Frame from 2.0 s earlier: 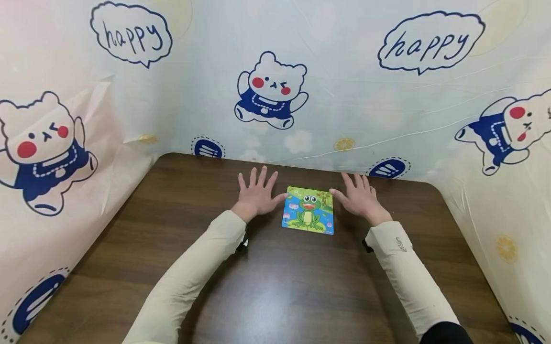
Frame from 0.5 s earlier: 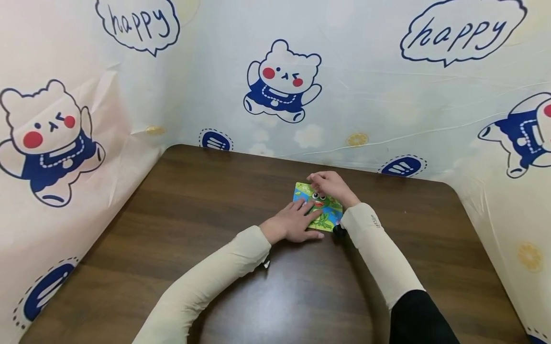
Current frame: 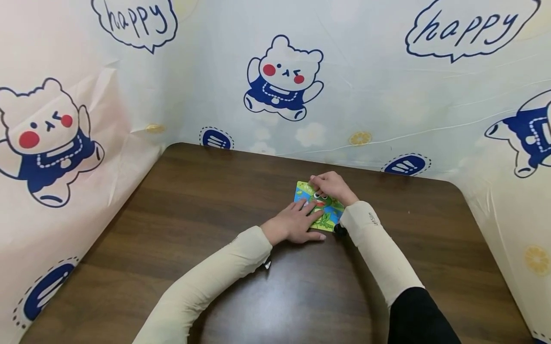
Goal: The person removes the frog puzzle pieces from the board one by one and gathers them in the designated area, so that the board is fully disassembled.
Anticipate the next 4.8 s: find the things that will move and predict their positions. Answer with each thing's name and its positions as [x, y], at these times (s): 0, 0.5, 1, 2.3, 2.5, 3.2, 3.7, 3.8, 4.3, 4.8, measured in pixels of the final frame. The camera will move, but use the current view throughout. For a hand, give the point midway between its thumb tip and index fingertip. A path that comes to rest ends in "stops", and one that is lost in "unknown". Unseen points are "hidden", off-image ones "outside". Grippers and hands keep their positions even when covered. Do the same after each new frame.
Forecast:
green and blue corner puzzle piece: [304, 190] [304, 190] [304, 189] [304, 189] [305, 188] [313, 175] [333, 174] [339, 174] [365, 179] [372, 179]
right hand: [302, 182] [300, 183] [303, 185] [299, 183] [299, 183] [307, 167] [327, 165] [333, 165] [360, 170] [368, 171]

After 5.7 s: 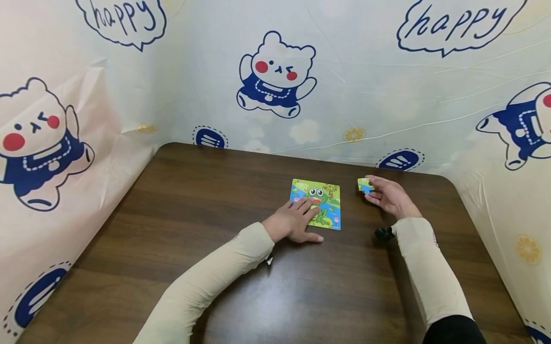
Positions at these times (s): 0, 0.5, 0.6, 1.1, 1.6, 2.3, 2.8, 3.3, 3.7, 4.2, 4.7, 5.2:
right hand: [360, 177] [363, 182] [362, 183] [361, 183] [364, 183] [367, 185] [367, 184] [372, 170] [357, 162] [326, 157] [315, 156] [314, 169]

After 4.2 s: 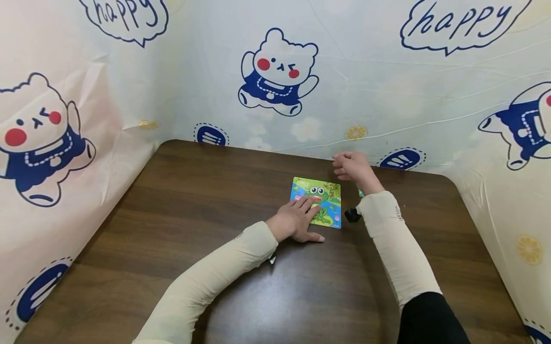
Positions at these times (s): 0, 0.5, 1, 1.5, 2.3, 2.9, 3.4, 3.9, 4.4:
frog eyes puzzle piece: [317, 189] [317, 189] [317, 189] [317, 189] [316, 189] [316, 189] [317, 189] [317, 187] [320, 178]
right hand: [327, 156] [316, 155] [315, 168] [312, 180] [313, 188] [311, 185] [309, 181] [311, 181] [314, 171]

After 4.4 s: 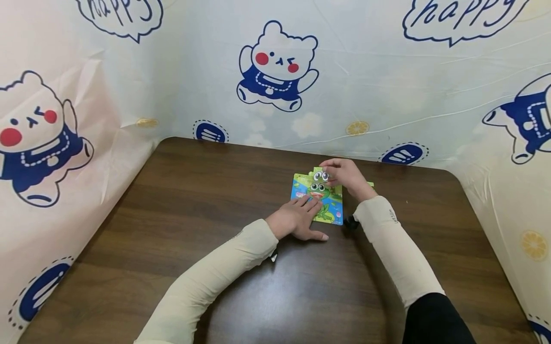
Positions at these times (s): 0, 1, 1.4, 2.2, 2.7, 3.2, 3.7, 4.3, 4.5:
frog eyes puzzle piece: [320, 175] [360, 166] [382, 168] [407, 176] [406, 175] [401, 186] [399, 192] [396, 194] [394, 193]
right hand: [314, 167] [354, 156] [378, 159] [407, 167] [403, 166] [398, 176] [397, 183] stops

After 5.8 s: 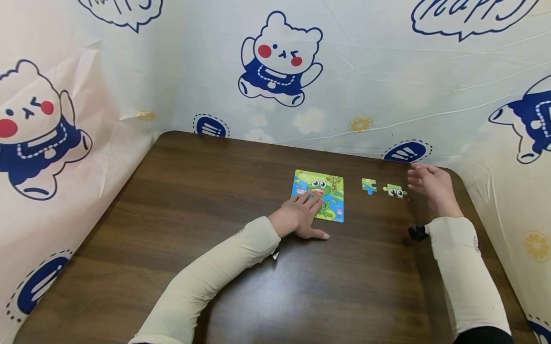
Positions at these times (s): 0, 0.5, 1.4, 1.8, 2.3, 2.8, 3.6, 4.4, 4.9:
right hand: [407, 165] [372, 159] [334, 147] [333, 148] [332, 161] [330, 169] [326, 173] [327, 179] [326, 179]

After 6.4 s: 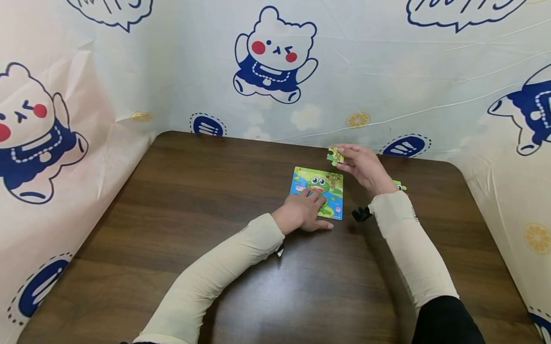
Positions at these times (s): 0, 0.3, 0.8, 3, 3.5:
green tree corner puzzle piece: [336, 157] [335, 156] [354, 158] hidden hidden
right hand: [329, 148] [330, 146] [349, 148] unknown

